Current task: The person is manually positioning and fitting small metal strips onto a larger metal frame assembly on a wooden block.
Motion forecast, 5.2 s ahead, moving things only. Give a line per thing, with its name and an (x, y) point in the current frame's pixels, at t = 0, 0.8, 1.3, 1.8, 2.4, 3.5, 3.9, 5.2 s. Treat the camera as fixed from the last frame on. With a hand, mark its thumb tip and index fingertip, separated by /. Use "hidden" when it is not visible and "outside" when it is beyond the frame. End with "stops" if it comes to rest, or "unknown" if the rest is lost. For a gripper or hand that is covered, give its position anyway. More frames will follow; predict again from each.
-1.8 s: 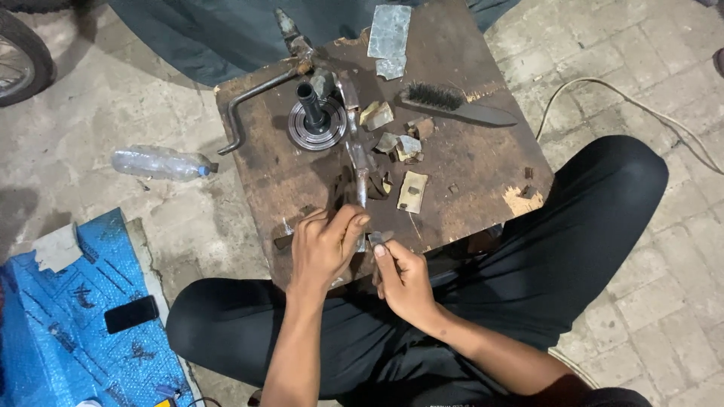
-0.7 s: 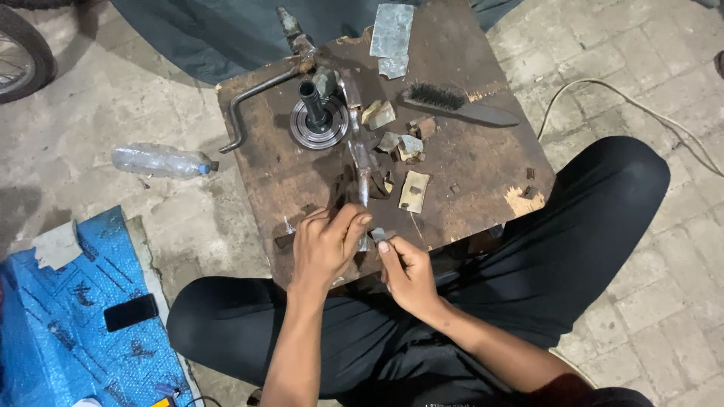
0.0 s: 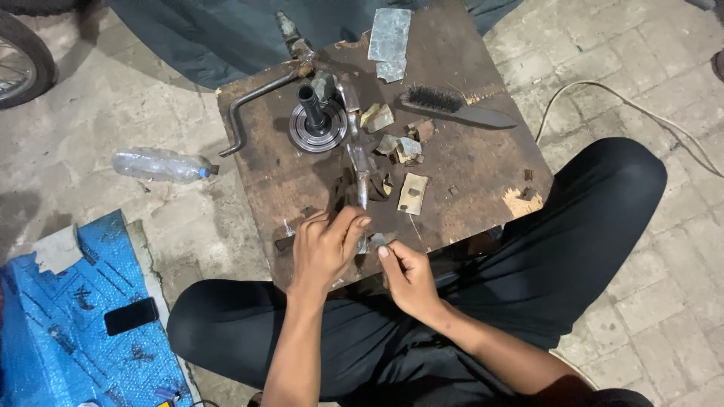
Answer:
thin steel blade: (378, 241) (416, 217) (455, 198) (474, 190) (457, 199) hidden hidden (422, 206)
small dark sandpaper scrap: (413, 192) (413, 192) (413, 192) (416, 195) (421, 198) (398, 206) (393, 210) hidden
left hand: (362, 216)/(361, 225) (379, 224)/(374, 222) (425, 211)/(428, 211) (428, 195)/(431, 191) (417, 207)/(430, 202) (392, 215)/(396, 206) (349, 200)/(358, 192) (360, 210)/(368, 201)
right hand: (384, 250)/(379, 273) (420, 227)/(415, 252) (458, 211)/(445, 221) (475, 201)/(466, 216) (457, 204)/(447, 207) (403, 217)/(402, 208) (399, 219)/(396, 213) (434, 204)/(426, 200)

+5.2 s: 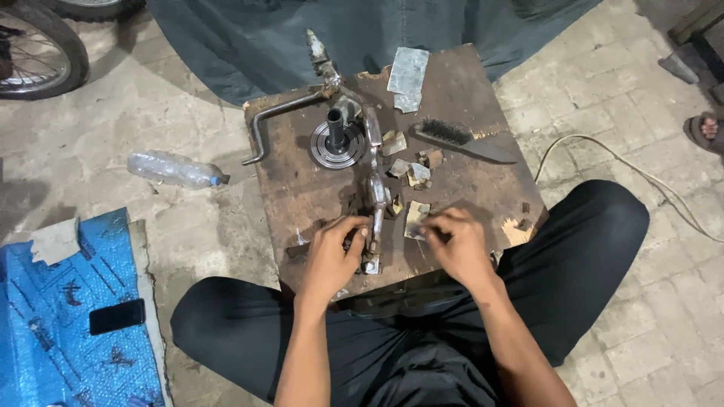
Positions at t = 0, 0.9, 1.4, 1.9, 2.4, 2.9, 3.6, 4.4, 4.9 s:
thin steel blade: (416, 231) (412, 231) (448, 242) stops
right hand: (427, 230)/(420, 226) (410, 255)/(405, 250) (387, 240)/(381, 238) (383, 230)/(377, 228) (383, 235)/(378, 234) (388, 231)/(381, 231) (387, 229)/(384, 227) (387, 217)/(386, 215) (387, 212)/(388, 212)

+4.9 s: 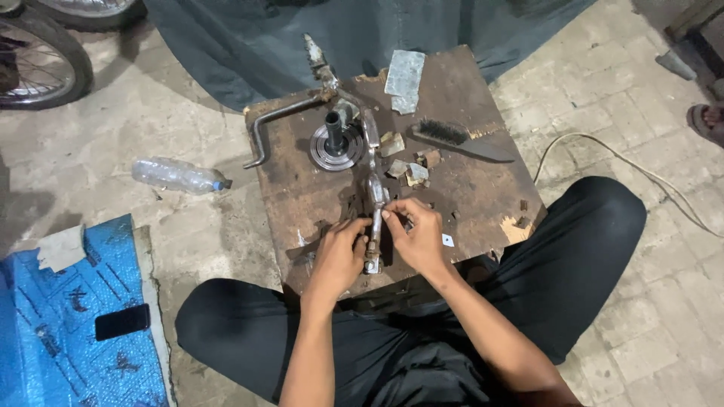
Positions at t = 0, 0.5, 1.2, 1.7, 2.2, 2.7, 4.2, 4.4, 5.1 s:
right hand: (386, 212)/(387, 212) (385, 215)/(385, 215) (384, 240)/(382, 239) (387, 243)/(386, 241) (387, 240)/(386, 240) (386, 243)/(383, 242) (388, 252)/(382, 256) stops

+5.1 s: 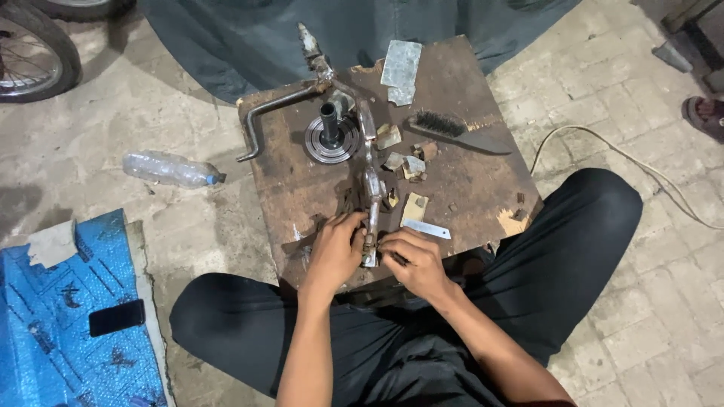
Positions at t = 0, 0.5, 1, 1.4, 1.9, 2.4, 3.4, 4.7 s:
thin steel blade: (428, 228) (428, 228) (428, 228) (428, 228) (422, 221) (407, 207) (415, 213) (417, 237)
tan and grey sandpaper piece: (414, 208) (414, 208) (414, 208) (409, 209) (395, 209) (382, 229) (372, 212) (389, 234)
left hand: (362, 227)/(367, 214) (361, 229)/(366, 215) (361, 229)/(368, 215) (362, 232)/(368, 216) (396, 233)/(379, 199) (383, 232)/(378, 212) (374, 230)/(370, 203) (391, 241)/(387, 226)
right hand: (382, 242)/(380, 253) (397, 239)/(395, 236) (424, 214)/(430, 202) (425, 205)/(425, 201) (411, 221)/(406, 232) (416, 223)/(412, 229) (421, 228)/(428, 225) (415, 243)/(415, 245)

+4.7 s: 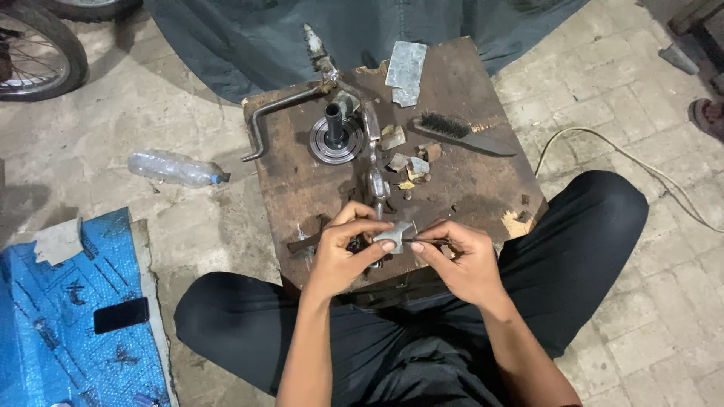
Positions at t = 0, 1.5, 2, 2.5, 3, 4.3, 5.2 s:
thin steel blade: (421, 240) (407, 241) (411, 242) (411, 242) (407, 227) (407, 246) (408, 249)
tan and grey sandpaper piece: (393, 236) (381, 234) (387, 238) (390, 237) (362, 217) (394, 255) (400, 252)
left hand: (394, 243)/(390, 228) (382, 233)/(393, 228) (388, 239)/(398, 245) (394, 253)/(393, 244) (368, 225)/(368, 234) (389, 238)/(388, 262) (398, 244)/(405, 251)
right hand: (419, 246)/(418, 248) (408, 245)/(406, 257) (405, 247)/(405, 261) (406, 241)/(404, 261) (422, 240)/(416, 252) (410, 251)/(404, 251) (409, 256)/(418, 258)

